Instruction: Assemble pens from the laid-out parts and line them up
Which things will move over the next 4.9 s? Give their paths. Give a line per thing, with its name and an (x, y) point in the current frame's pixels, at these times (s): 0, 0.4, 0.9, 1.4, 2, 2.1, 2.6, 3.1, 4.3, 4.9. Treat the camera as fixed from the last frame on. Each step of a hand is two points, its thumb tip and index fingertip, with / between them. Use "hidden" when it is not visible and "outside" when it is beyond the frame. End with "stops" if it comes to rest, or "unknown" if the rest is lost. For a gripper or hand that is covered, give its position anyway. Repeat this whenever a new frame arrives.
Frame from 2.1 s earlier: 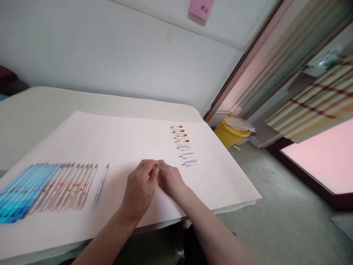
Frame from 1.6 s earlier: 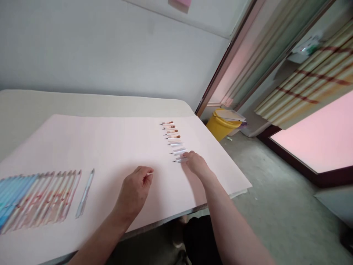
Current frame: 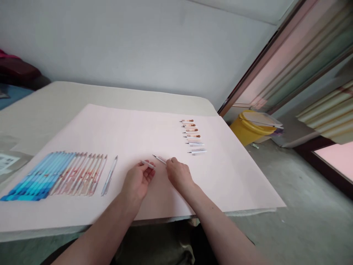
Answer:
thin pen refill: (161, 160) (162, 159) (155, 164) (155, 167) (153, 169) (153, 169) (159, 169) (160, 168) (151, 158) (147, 157)
gray pen grip with tip: (147, 163) (139, 159) (134, 156) (135, 155) (137, 155) (137, 155) (152, 161) (152, 161) (137, 155) (132, 154)
left hand: (149, 164)/(148, 161) (141, 159)/(139, 156) (136, 156)/(134, 154) (136, 154)/(135, 152) (137, 155)/(136, 153) (139, 155)/(137, 153) (153, 160)/(153, 158) (155, 160)/(155, 160) (142, 155)/(139, 154) (136, 153)/(133, 153)
right hand: (169, 167)/(168, 166) (172, 167)/(168, 166) (162, 169)/(161, 170) (161, 171)/(162, 173) (160, 174)/(161, 177) (161, 174)/(162, 177) (163, 171)/(163, 174) (163, 170)/(162, 171) (175, 161)/(173, 160) (170, 165)/(167, 164)

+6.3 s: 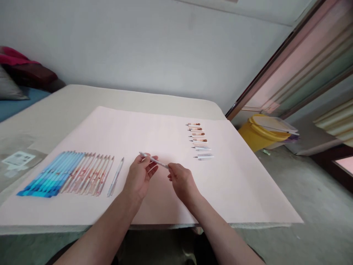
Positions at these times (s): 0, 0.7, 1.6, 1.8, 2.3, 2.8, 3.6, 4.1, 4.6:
white pen barrel: (163, 165) (159, 172) (159, 171) (157, 171) (159, 173) (156, 171) (155, 177) (157, 173) (155, 178)
left hand: (151, 157)/(150, 156) (152, 154)/(150, 153) (153, 155)/(150, 150) (153, 155)/(148, 150) (153, 155)/(147, 149) (151, 153)/(147, 148) (144, 148)/(147, 149) stops
right hand: (171, 170)/(166, 169) (161, 175)/(162, 178) (162, 175)/(162, 178) (162, 175)/(161, 178) (162, 174)/(160, 177) (160, 177)/(161, 180) (160, 180)/(157, 185) (161, 179)/(161, 182) (160, 180)/(156, 184)

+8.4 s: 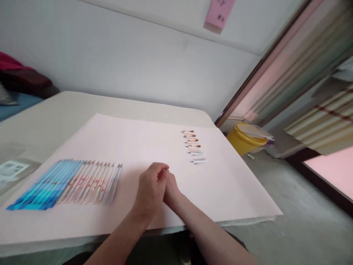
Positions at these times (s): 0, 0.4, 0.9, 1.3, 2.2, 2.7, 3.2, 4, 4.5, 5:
thin pen refill: (199, 163) (199, 163) (199, 163) (199, 163) (199, 161) (195, 167) (170, 175) (170, 171) (176, 175) (175, 173)
gray pen grip with tip: hidden hidden (172, 175) (170, 174) (166, 173) (163, 171) (155, 166) (157, 164) (168, 170) (166, 169)
left hand: (166, 171)/(171, 169) (173, 172)/(174, 171) (176, 176)/(175, 176) (179, 177)/(177, 178) (166, 171)/(167, 169) (162, 169)/(164, 168) (154, 164)/(154, 164) (159, 162)/(158, 163) (169, 167)/(169, 169) (169, 167)/(168, 169)
right hand: (159, 176)/(157, 174) (208, 164)/(202, 161) (206, 164)/(202, 162) (204, 164)/(201, 164) (211, 162)/(208, 156) (205, 167)/(200, 166) (180, 176)/(177, 177) (180, 176)/(177, 177) (178, 175)/(177, 175) (176, 171)/(176, 171)

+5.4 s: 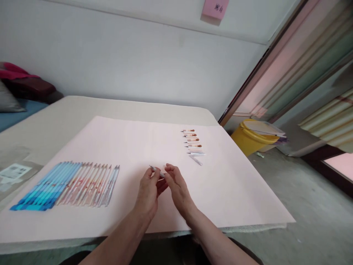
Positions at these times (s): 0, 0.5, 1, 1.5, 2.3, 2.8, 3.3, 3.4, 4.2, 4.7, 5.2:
white pen barrel: (196, 160) (185, 163) (173, 166) (163, 173) (163, 173) (161, 173) (158, 174) (158, 174) (158, 178) stops
thin pen refill: (167, 174) (164, 174) (155, 167) (155, 169) hidden hidden hidden hidden hidden hidden hidden
gray pen grip with tip: (157, 172) (150, 168) (142, 163) (144, 164) stops
left hand: (162, 169)/(162, 172) (153, 166)/(153, 167) (145, 161)/(144, 162) (146, 161)/(146, 163) (149, 161)/(150, 163) (151, 161)/(151, 163) (151, 161)/(149, 157) (151, 161)/(150, 159) (150, 161)/(149, 157) (148, 160)/(146, 154) (147, 159)/(142, 152)
right hand: (167, 174)/(166, 169) (186, 163)/(184, 159) (181, 168)/(179, 167) (171, 177)/(168, 176) (172, 177)/(168, 178) (168, 180)/(165, 180) (164, 183)/(164, 190) (164, 183)/(164, 190) (160, 185)/(160, 190) stops

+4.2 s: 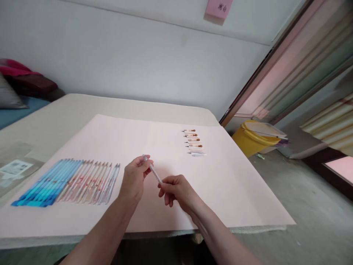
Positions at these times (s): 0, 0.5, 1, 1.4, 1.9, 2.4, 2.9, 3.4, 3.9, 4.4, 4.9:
left hand: (150, 160)/(149, 156) (149, 158)/(146, 153) (148, 158)/(142, 151) (148, 159)/(140, 151) (149, 159)/(144, 153) (150, 160)/(144, 153) (151, 160)/(145, 153) (152, 161)/(145, 153) (151, 161)/(145, 151) (149, 157)/(149, 155) (146, 156)/(148, 155)

